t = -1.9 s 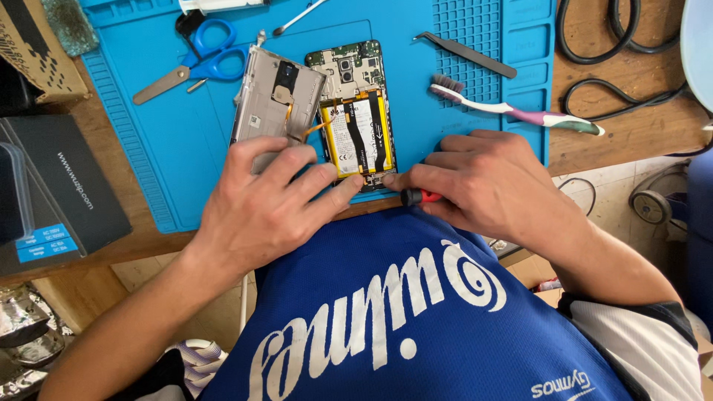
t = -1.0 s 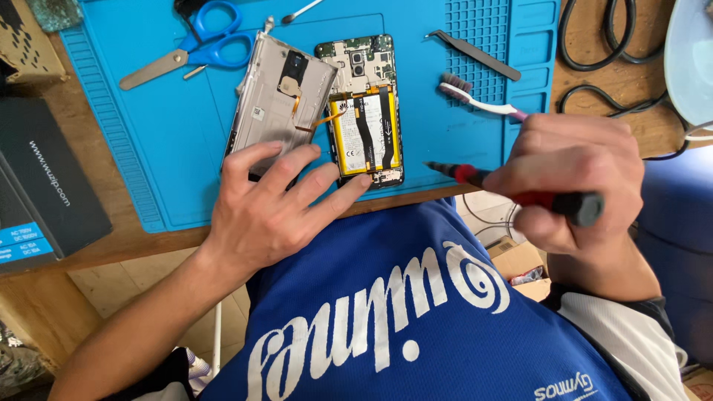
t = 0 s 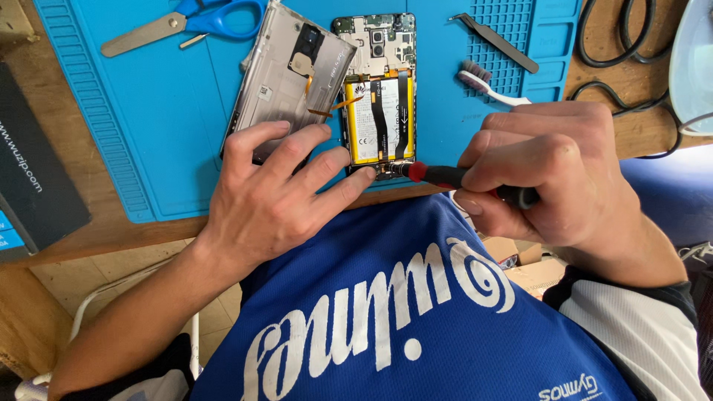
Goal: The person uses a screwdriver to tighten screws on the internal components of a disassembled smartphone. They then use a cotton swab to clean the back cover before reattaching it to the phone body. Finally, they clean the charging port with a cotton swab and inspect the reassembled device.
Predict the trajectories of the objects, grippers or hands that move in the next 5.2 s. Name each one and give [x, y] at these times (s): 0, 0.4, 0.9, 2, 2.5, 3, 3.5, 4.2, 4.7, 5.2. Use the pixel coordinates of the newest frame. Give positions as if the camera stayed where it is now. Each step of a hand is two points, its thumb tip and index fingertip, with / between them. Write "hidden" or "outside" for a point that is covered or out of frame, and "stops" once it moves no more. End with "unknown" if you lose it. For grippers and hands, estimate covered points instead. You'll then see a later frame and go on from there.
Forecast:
red and black screwdriver: [457, 178] [456, 178] [452, 180] [410, 180] [410, 191] hidden hidden hidden hidden hidden
left hand: [359, 163]/[363, 169] [359, 162]/[365, 168] [358, 164]/[364, 170] [358, 167]/[345, 177] [415, 219]/[397, 174] [402, 220]/[395, 136] [416, 199]/[421, 125] [416, 192]/[414, 175] [421, 197]/[420, 186] [414, 180]/[403, 182]
right hand: [460, 205]/[485, 196] [458, 202]/[482, 192] [452, 205]/[479, 195] [382, 223]/[478, 175] [365, 222]/[490, 188] outside/[266, 239] outside/[250, 160] outside/[259, 214] outside/[267, 205] [345, 345]/[276, 206]

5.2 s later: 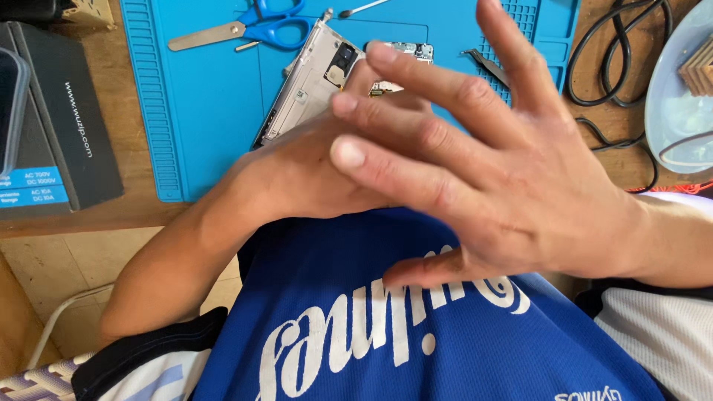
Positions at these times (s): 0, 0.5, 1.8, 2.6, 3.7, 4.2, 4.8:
red and black screwdriver: hidden hidden hidden hidden [422, 176] [446, 166] [537, 161]
left hand: [434, 166]/[423, 172] [425, 175]/[410, 190] [423, 200]/[402, 179] [433, 193]/[422, 165] [379, 182]/[368, 152] [384, 180]/[374, 173] [390, 175]/[394, 162]
right hand: [367, 302]/[339, 153] [367, 229]/[323, 173] [428, 197]/[431, 180] [471, 182]/[404, 173] [469, 173]/[482, 178] [412, 194]/[500, 140] [582, 161]/[602, 151]

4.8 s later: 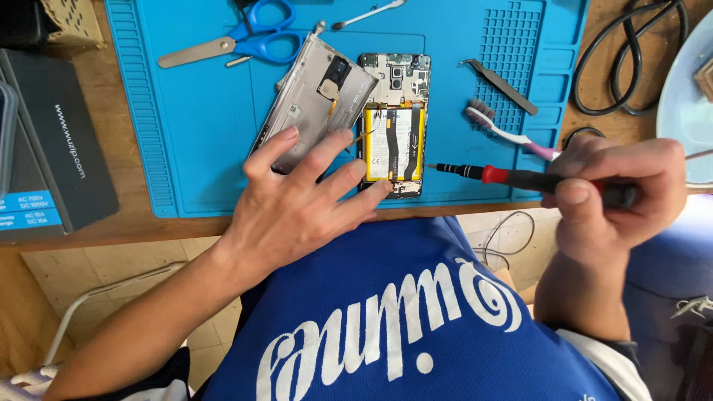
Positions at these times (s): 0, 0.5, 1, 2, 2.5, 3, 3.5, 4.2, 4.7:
red and black screwdriver: [529, 180] [521, 126] [509, 111] [528, 106] [544, 102] stops
silver phone back cover: [314, 109] [314, 109] [314, 109] [334, 150] [331, 151] [328, 147] [330, 145] [323, 136] [319, 134]
white cotton swab: hidden hidden hidden outside outside outside outside outside [421, 41]
left hand: [379, 193]/[381, 182] [352, 183]/[328, 141] [336, 179]/[273, 113] [338, 216]/[331, 187] [337, 220]/[329, 211] [332, 213]/[326, 203] [330, 207]/[325, 198] [328, 196]/[319, 195] [343, 200]/[317, 200]
right hand: [573, 186]/[596, 174] [509, 143]/[538, 171] [496, 130]/[522, 144] [424, 70]/[448, 74] [419, 24]/[436, 2] outside outside outside [444, 36]/[448, 35]

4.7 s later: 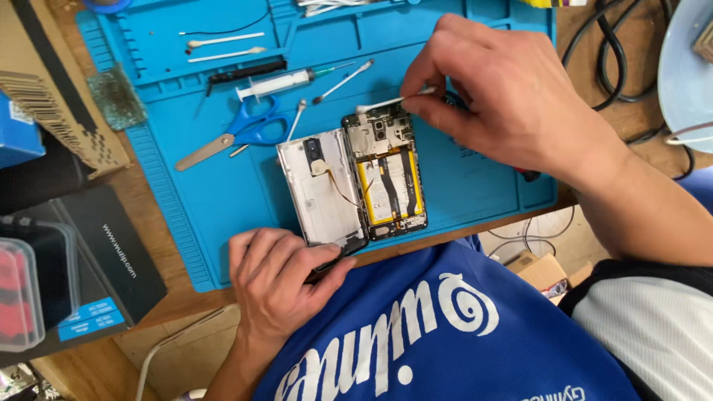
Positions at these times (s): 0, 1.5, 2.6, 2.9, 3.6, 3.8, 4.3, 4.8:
white cotton swab: [394, 100] [341, 130] [314, 141] [333, 134] [329, 135] [334, 139] [331, 156] [401, 97]
right hand: [414, 93]/[416, 92] [344, 123]/[358, 116] [322, 117]/[351, 129] [345, 125]/[362, 128] [348, 122]/[369, 131] [347, 126]/[369, 132] [345, 148]/[374, 152] [426, 103]/[413, 93]

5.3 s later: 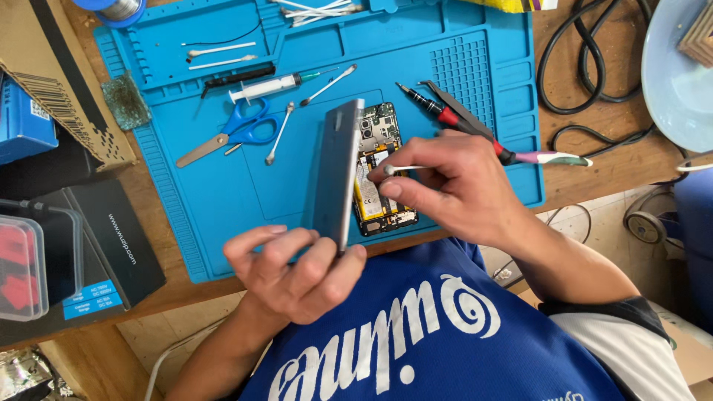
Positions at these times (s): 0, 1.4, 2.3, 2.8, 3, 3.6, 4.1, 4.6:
silver phone back cover: [338, 176] [348, 192] [351, 192] [338, 185] [323, 189] [257, 203] [343, 189] [351, 182]
white cotton swab: [414, 167] [384, 127] [393, 128] [395, 188] [384, 214] [331, 175] [377, 185] [380, 168]
left hand: [352, 244]/[357, 249] [339, 204]/[322, 177] [340, 206]/[325, 177] [331, 201]/[282, 134] [367, 248]/[273, 141] [227, 239]/[303, 170] [364, 204]/[315, 147] [360, 199]/[325, 143]
right hand: [380, 187]/[375, 178] [376, 129]/[382, 127] [381, 129]/[393, 125] [392, 194]/[395, 188] [386, 221]/[383, 211] [337, 170]/[363, 169] [381, 185]/[397, 175] [381, 163]/[406, 162]

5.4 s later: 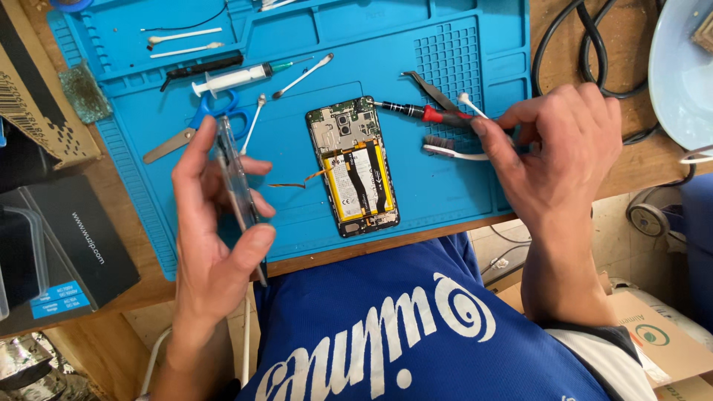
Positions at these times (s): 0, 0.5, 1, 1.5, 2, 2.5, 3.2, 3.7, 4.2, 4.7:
silver phone back cover: [241, 198] [241, 199] [298, 184] [293, 197] [293, 187] [419, 148] [411, 185] [419, 193] [396, 190] [410, 198]
white cotton swab: [482, 116] [482, 99] stops
left hand: [261, 230]/[211, 126] [258, 233]/[205, 123] [319, 227]/[256, 102] [262, 188]/[230, 119] [256, 185]/[229, 119] [314, 185]/[306, 149] [318, 195]/[346, 176] [331, 197]/[349, 193] [324, 214]/[335, 201] [330, 209]/[339, 201]
right hand: [475, 115]/[510, 127] [470, 160]/[488, 158] [352, 235]/[358, 176] [351, 287]/[327, 253] [355, 295]/[355, 260] [451, 178]/[461, 96] [444, 206]/[440, 134] [452, 217]/[446, 135] [427, 225]/[433, 136] [446, 229]/[444, 150]

